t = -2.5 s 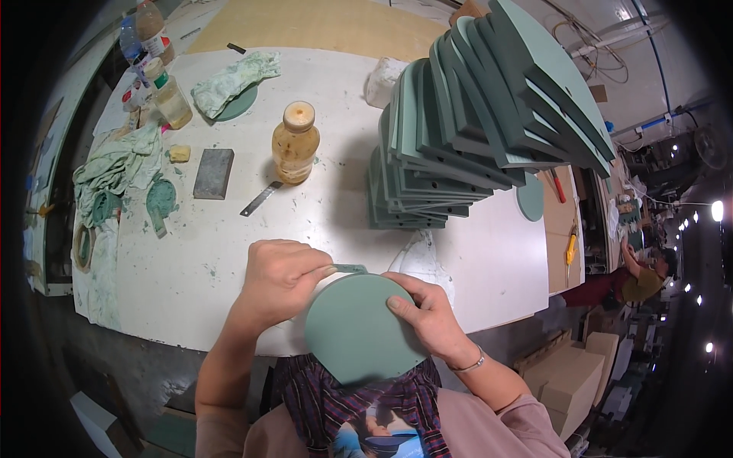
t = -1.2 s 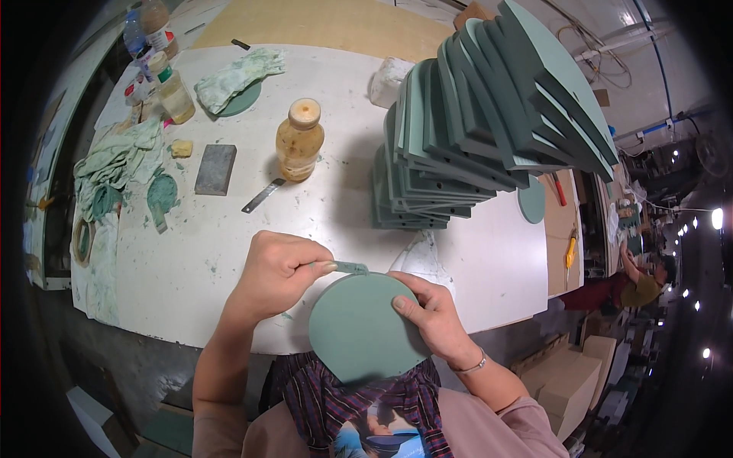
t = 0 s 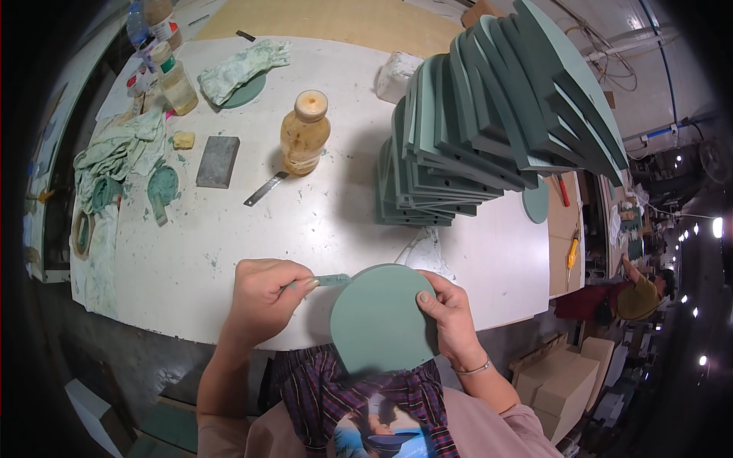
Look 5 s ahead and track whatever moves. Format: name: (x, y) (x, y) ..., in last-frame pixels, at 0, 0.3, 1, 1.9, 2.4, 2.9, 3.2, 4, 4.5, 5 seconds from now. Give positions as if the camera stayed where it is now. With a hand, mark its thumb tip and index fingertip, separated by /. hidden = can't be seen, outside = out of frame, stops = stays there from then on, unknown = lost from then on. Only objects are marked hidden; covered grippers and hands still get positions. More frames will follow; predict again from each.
green arch-shaped board: (384, 321) (385, 321) (398, 310) (397, 310) (405, 315) (380, 281) (402, 275) (432, 313) (413, 325) (406, 326)
putty-covered scraper blade: (325, 281) (329, 276) (311, 259) (326, 259) (372, 290) (324, 271) (338, 270) (339, 298) (344, 270) (348, 265)
left hand: (310, 281)/(308, 283) (314, 278)/(311, 280) (298, 262)/(301, 265) (311, 263)/(316, 266) (358, 287)/(367, 282) (318, 277)/(328, 274) (332, 278)/(341, 273) (325, 300)/(329, 302) (330, 271)/(330, 275) (329, 265)/(325, 269)
right hand: (417, 294)/(407, 275) (419, 294)/(410, 275) (443, 292)/(437, 268) (441, 287)/(435, 264) (422, 280)/(409, 256) (470, 265)/(465, 245) (412, 343)/(403, 307) (449, 352)/(447, 310) (432, 363)/(426, 314) (427, 365)/(416, 314)

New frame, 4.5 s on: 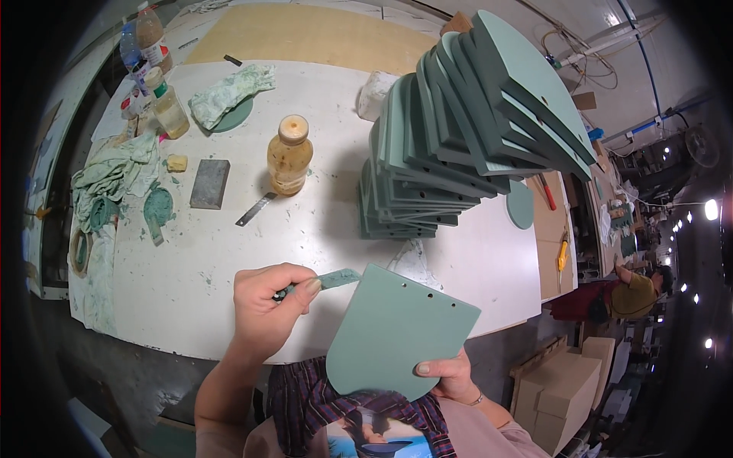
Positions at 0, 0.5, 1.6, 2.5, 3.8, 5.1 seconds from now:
green arch-shaped board: (400, 332) (393, 333) (389, 336) (397, 318) (417, 310) hidden
putty-covered scraper blade: (329, 281) (332, 275) (321, 277) (307, 277) (339, 300) (337, 295)
left hand: (316, 281)/(316, 285) (314, 276)/(311, 279) (305, 284)/(303, 280) (293, 283)/(293, 283) (322, 303)/(321, 300) (324, 297)/(325, 300)
right hand: (420, 367)/(411, 321) (415, 369)/(403, 321) (411, 368)/(398, 323) (419, 345)/(409, 306) (443, 333)/(435, 294) unknown

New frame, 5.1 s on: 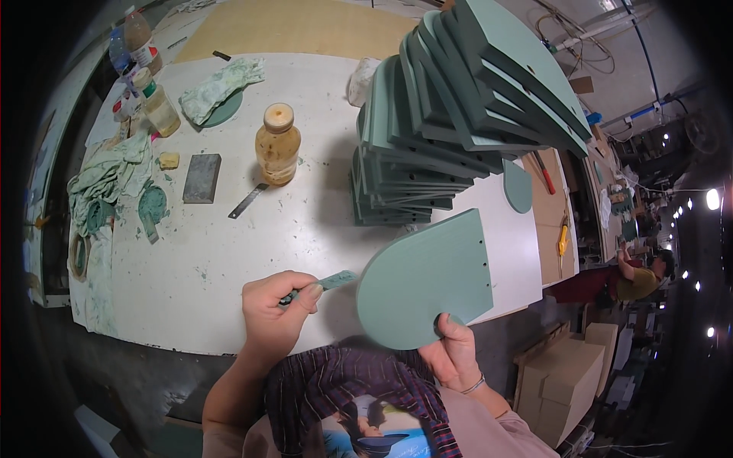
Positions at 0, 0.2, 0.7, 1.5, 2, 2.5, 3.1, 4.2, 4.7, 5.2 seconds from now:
green arch-shaped board: hidden (419, 286) (407, 290) (404, 294) (404, 295) (403, 297) (409, 292) (412, 281) stops
putty-covered scraper blade: (328, 283) (328, 276) (324, 278) (321, 281) (321, 291) (320, 278) (323, 280) (340, 267) (324, 276) (327, 273)
left hand: (314, 285)/(316, 288) (315, 279)/(316, 281) (309, 280)/(307, 287) (305, 284)/(305, 287) (302, 295)/(300, 293) (301, 284)/(299, 282) (310, 283)/(308, 285) (331, 275)/(341, 274) (312, 280)/(313, 282) (312, 278)/(313, 277)

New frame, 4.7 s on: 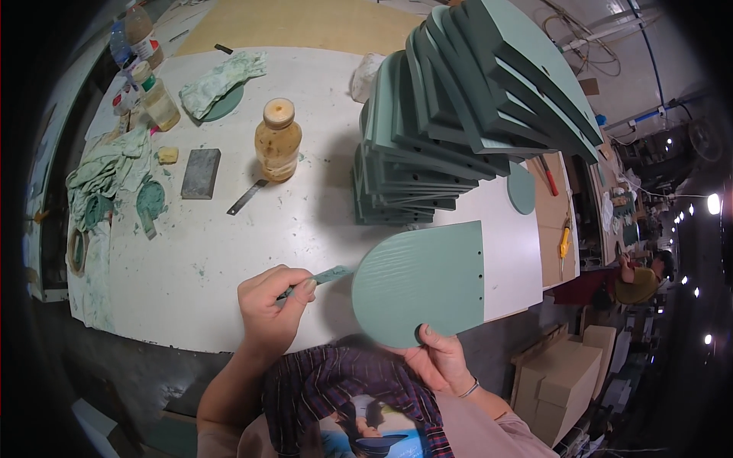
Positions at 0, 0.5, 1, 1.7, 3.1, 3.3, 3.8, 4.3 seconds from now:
green arch-shaped board: (420, 283) (416, 285) (414, 287) (421, 281) (384, 304) (414, 288) (493, 302) (451, 300)
putty-covered scraper blade: (323, 277) (325, 274) (326, 270) (320, 276) (307, 266) (306, 267) (309, 270) (312, 270)
left hand: (310, 281)/(312, 283) (311, 280)/(311, 278) (309, 277)/(310, 274) (310, 279)/(316, 282) (289, 272)/(299, 277) stops
right hand: (421, 324)/(402, 297) (417, 327)/(397, 300) (416, 326)/(395, 300) (422, 321)/(401, 295) (399, 340)/(388, 311) (429, 328)/(427, 287) (475, 265)/(426, 251) (430, 282)/(375, 301)

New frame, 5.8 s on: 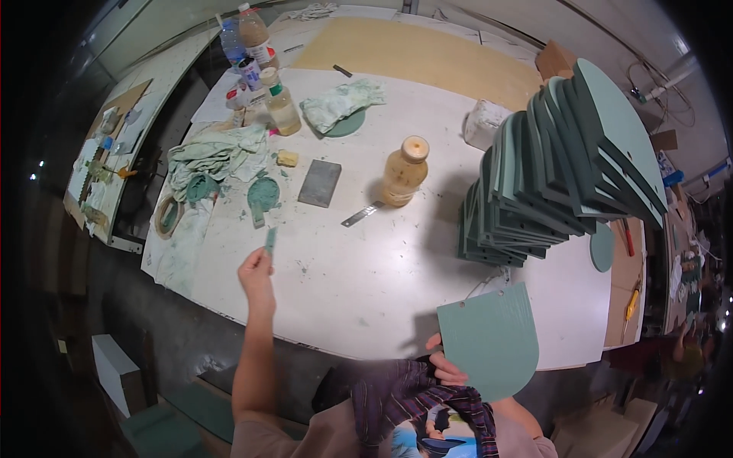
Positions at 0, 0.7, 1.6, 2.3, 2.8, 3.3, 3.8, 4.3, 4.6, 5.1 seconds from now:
green arch-shaped board: (491, 340) (490, 336) (519, 333) (612, 318) (584, 331) (586, 331) (573, 334) (566, 335) (562, 338) (554, 341)
putty-covered scraper blade: (270, 242) (245, 212) stops
left hand: (269, 252)/(272, 248) (325, 236)/(330, 234) (502, 273)/(508, 283) (571, 323)/(576, 300) (582, 311)/(576, 312) (584, 296)/(582, 305) (563, 301)/(561, 314) (555, 308)/(552, 322) (551, 310)/(550, 322) (538, 314)/(537, 326)
right hand: (466, 338)/(431, 348) (467, 329)/(427, 339) (541, 353)/(530, 334) (608, 356)/(607, 334) (609, 337)/(597, 343) (601, 337)/(594, 327) (590, 341)/(586, 330) (583, 340)/(576, 332) (579, 340)/(568, 326) (572, 337)/(558, 326)

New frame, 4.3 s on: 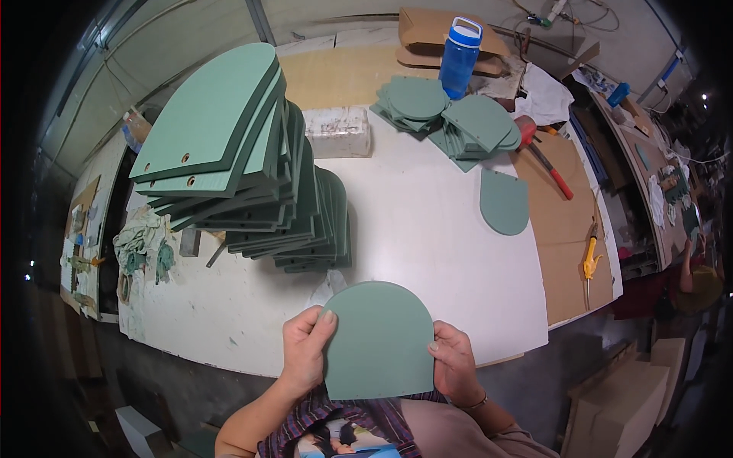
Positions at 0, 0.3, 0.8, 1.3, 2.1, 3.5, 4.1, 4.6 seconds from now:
green arch-shaped board: (378, 341) (381, 344) (374, 349) (357, 359) (315, 363) (247, 351) (246, 353) (244, 358)
putty-covered scraper blade: (157, 274) (157, 274) (157, 274) (157, 274) (157, 274) (157, 274) (177, 289) (188, 315)
left hand: (330, 312)/(341, 327) (333, 314)/(345, 328) (323, 320)/(337, 333) (314, 327)/(324, 328) (266, 349)/(277, 344) (163, 274)/(161, 271) (171, 293)/(173, 289) (186, 314)/(185, 308)
right hand: (430, 344)/(416, 334) (426, 344)/(410, 326) (412, 341)/(396, 327) (385, 345)/(369, 338) (338, 333)/(337, 315) (253, 327)/(258, 317) (256, 332)/(267, 323) (253, 335)/(265, 327)

